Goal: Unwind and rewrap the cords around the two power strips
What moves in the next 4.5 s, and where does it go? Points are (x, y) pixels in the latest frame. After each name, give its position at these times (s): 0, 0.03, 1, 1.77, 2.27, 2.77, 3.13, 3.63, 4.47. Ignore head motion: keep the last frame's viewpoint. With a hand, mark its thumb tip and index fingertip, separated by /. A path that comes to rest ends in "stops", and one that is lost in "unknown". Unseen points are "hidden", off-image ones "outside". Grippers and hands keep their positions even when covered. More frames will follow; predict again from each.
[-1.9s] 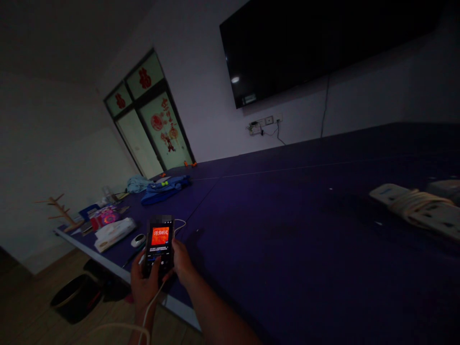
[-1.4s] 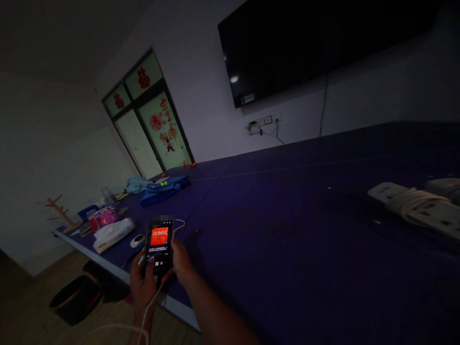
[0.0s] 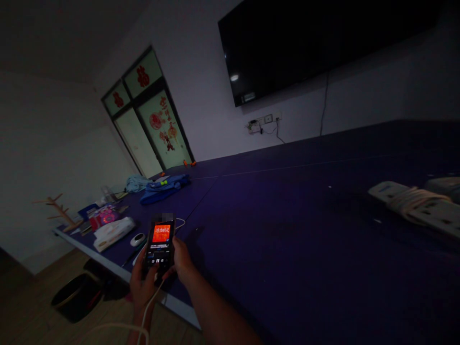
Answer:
left hand: (157, 261)/(147, 246) (157, 261)/(147, 246) (157, 259)/(147, 247) (151, 260)/(146, 252) (152, 259)/(147, 252) (152, 258)/(146, 252) (147, 260)/(146, 254) (145, 260)/(146, 253) (163, 264)/(149, 243)

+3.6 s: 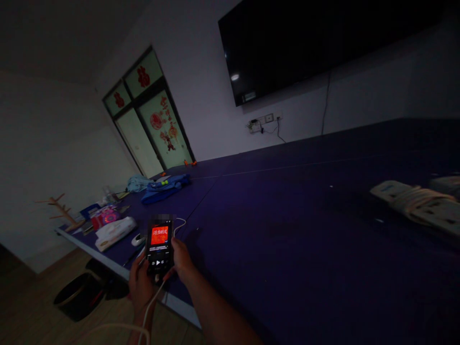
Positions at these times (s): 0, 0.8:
left hand: (146, 260)/(147, 253) (164, 264)/(150, 243)

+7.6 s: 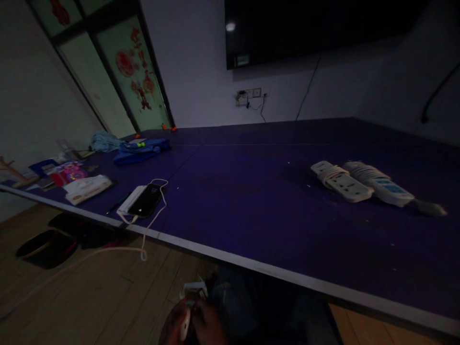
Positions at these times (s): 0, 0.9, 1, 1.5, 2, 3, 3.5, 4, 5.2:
white earbud case with black display: (185, 323) (185, 299) (184, 300) (186, 295) (187, 296) (188, 298) (192, 296) (196, 296) (196, 298)
right hand: (189, 314)/(189, 313) (194, 288)/(192, 297) (192, 291)/(192, 298) (200, 279)/(198, 276) (196, 286)/(194, 286) (193, 288)/(187, 285) (197, 286)/(194, 286) (224, 270)/(219, 275) (197, 288)/(194, 284)

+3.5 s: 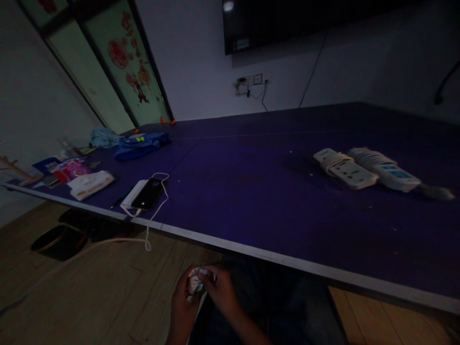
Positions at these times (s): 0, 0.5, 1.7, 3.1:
right hand: (201, 273)/(198, 273) (227, 258)/(222, 263) (201, 274)/(198, 271) (208, 275)/(202, 277)

